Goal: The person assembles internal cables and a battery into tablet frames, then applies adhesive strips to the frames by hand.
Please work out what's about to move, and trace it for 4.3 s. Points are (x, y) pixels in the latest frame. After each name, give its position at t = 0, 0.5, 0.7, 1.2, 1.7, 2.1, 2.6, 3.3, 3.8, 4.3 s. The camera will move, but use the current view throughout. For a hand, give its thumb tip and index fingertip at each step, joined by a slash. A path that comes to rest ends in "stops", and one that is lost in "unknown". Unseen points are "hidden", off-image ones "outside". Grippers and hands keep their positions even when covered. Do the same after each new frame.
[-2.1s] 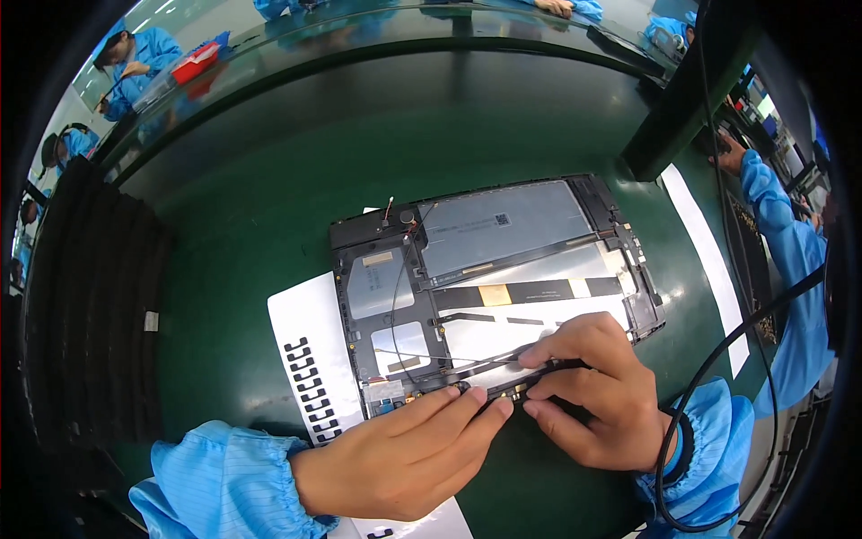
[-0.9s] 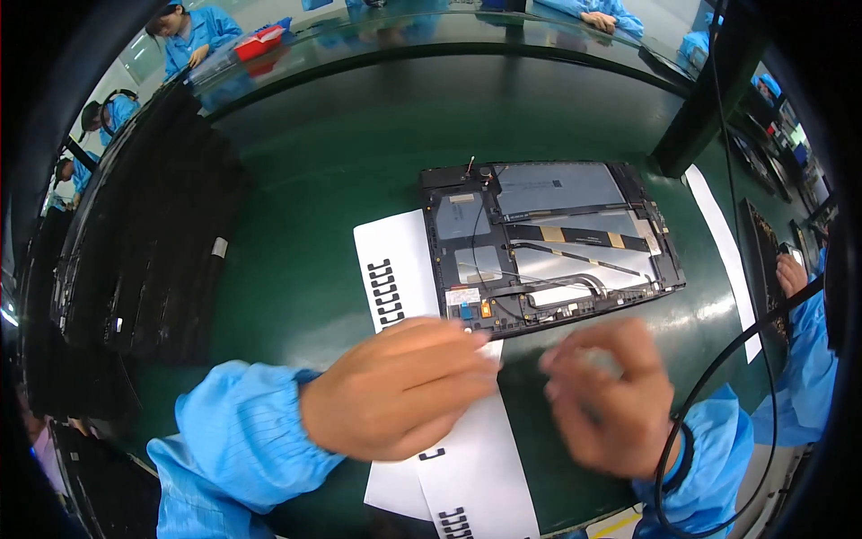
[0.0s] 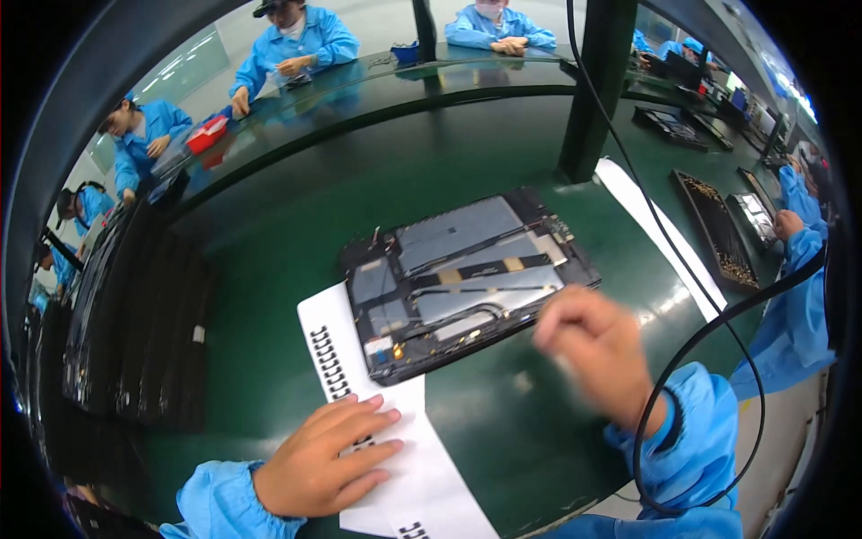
open tablet frame in black tray: (461, 280) (474, 275) (479, 271) (482, 270) (484, 266) (488, 264) (486, 270) (484, 277) (168, 236) (122, 264)
left hand: (386, 474)/(406, 444) (505, 384)/(520, 363) (508, 382)/(519, 366) (523, 383)/(537, 362) (524, 381)/(540, 353) (523, 381)/(538, 356) (526, 374)/(546, 338) (418, 358)/(377, 295) (180, 396)/(109, 344) (118, 367)/(78, 360)
right hand: (541, 347)/(543, 346) (575, 323)/(573, 319) (583, 320)/(580, 315) (576, 321)/(577, 318) (588, 324)/(589, 306) (580, 323)/(579, 310) (578, 312)/(576, 306) (580, 263)/(586, 259) (359, 83)/(366, 83) (153, 162)/(158, 158)

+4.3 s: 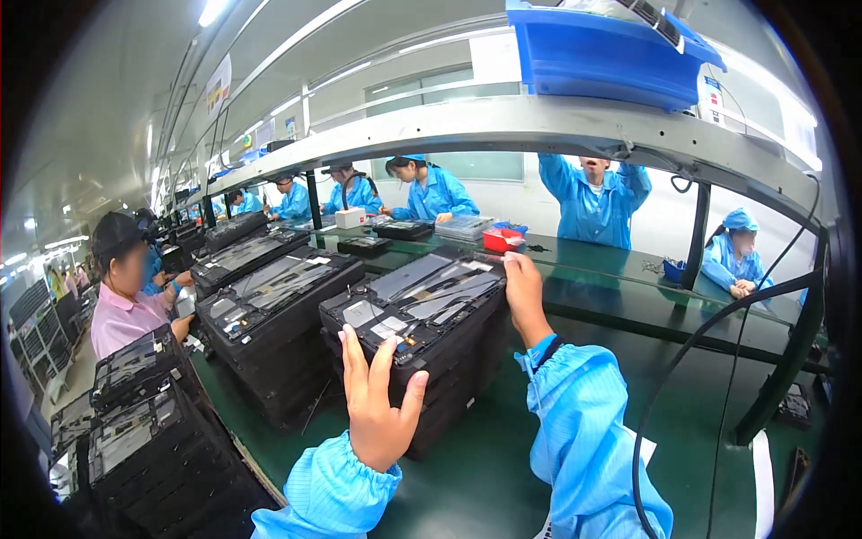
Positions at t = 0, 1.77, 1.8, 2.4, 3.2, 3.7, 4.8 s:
open tablet frame in black tray: (420, 296) (464, 295) (472, 294) (508, 267) (521, 271) stops
stack of black tablet trays: (424, 350) (470, 351) (478, 348) (505, 315) (509, 304) (517, 310) (517, 310)
left hand: (419, 378)/(389, 341) (442, 422)/(408, 372) (445, 416)/(415, 367) (448, 342)/(453, 322) (526, 386)/(512, 344) outside/(565, 530) (508, 528)/(532, 483)
right hand: (501, 257)/(500, 254) (544, 387)/(550, 354) (549, 388)/(556, 357) (543, 386)/(568, 362) (516, 342)/(538, 320) (639, 509)/(652, 484) (696, 445)/(706, 434)

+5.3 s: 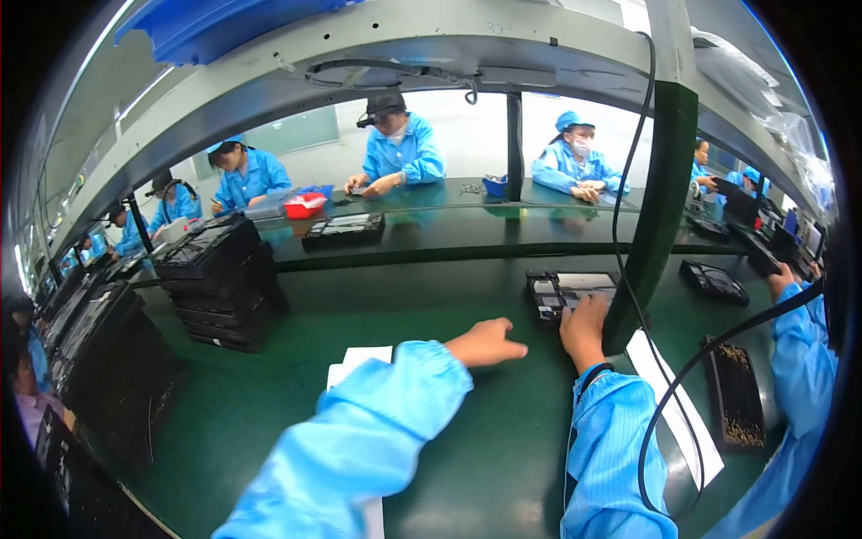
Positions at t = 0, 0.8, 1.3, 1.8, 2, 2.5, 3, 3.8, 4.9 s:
open tablet frame in black tray: (576, 295) (569, 290) (495, 273) (433, 356) (484, 447) (447, 460) (447, 460) (447, 460) (454, 449)
left hand: (522, 353)/(507, 328) (547, 298)/(548, 304) (452, 270)/(458, 271) (357, 395)/(358, 348) (341, 522)/(356, 473) (344, 464)/(345, 434) (361, 457)/(356, 421) (363, 510)/(378, 493) outside/(438, 534)
right hand: (566, 310)/(582, 301) (550, 302)/(555, 304) (569, 275)/(581, 268) (549, 351)/(546, 328) (584, 426)/(580, 387) (395, 406)/(398, 399) (356, 386)/(364, 383) (488, 504)/(485, 504) (475, 525)/(479, 516)

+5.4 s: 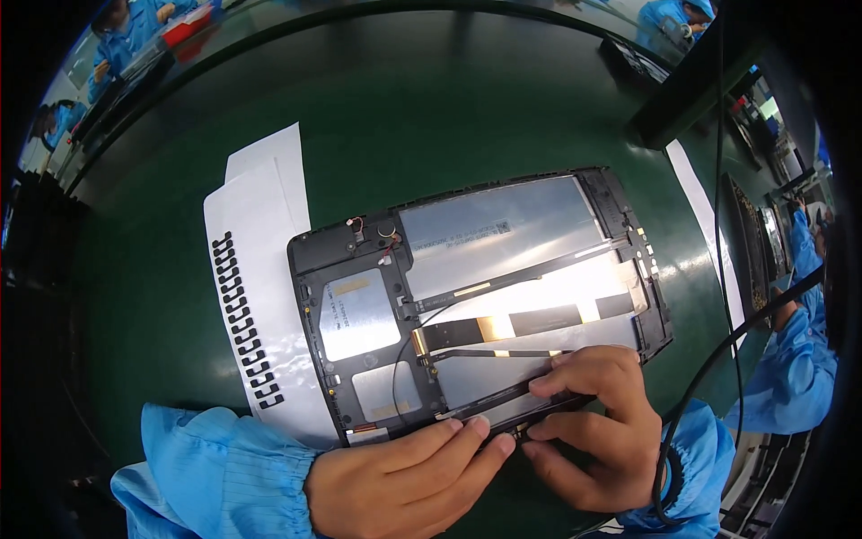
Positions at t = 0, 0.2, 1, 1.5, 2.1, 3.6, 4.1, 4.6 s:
open tablet frame in black tray: (482, 303) (479, 305) (466, 347) (466, 347) (466, 347) (499, 290) (494, 291) (475, 297)
left hand: (462, 482)/(476, 456) (459, 490)/(471, 460) (280, 421)/(264, 370) (289, 367)/(263, 297) (271, 420)/(266, 360) (535, 481)/(553, 439) (523, 458)/(553, 424) (405, 524)/(469, 498)
right hand: (539, 448)/(543, 434) (534, 449)/(536, 436) (390, 401)/(378, 384) (245, 220)/(255, 207) (643, 353)/(646, 351) (610, 415)/(621, 394) (612, 403)/(620, 397) (616, 356)/(625, 351)

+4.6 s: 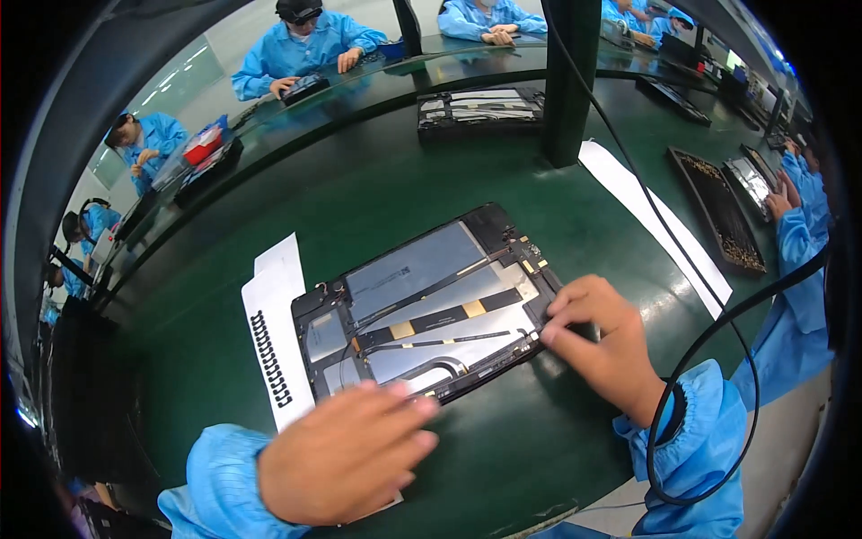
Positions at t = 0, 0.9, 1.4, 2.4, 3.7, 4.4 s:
open tablet frame in black tray: (424, 313) (284, 312) (207, 365) (200, 361) stops
open tablet frame in black tray: (481, 112) (481, 112) (481, 112) (481, 112) (365, 114) (427, 289)
left hand: (390, 468)/(420, 430) (227, 414)/(209, 382) (193, 426)/(183, 430) (280, 357)/(237, 330) (293, 180)/(254, 145) (402, 462)/(404, 418)
right hand: (549, 336)/(554, 330) (365, 239)/(377, 213) (291, 297)/(294, 282) (425, 241)/(425, 234) (538, 92)/(520, 84) (586, 241)/(588, 221)

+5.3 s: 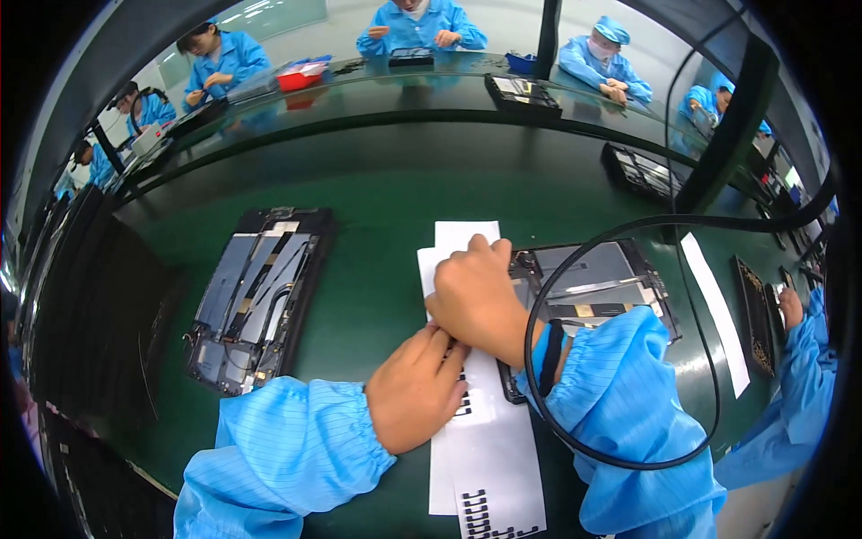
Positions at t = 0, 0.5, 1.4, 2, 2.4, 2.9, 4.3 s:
left hand: (459, 390)/(464, 342) (512, 435)/(541, 408) (548, 430)/(566, 416) (559, 430)/(571, 416) (559, 431)/(569, 417) (490, 451)/(530, 423) (593, 423)/(618, 397)
right hand: (440, 297)/(455, 293) (643, 376)/(644, 376) (613, 394)/(617, 389) (614, 401)/(617, 385) (609, 410)/(612, 387) (597, 433)/(597, 413) (665, 360)/(665, 359)

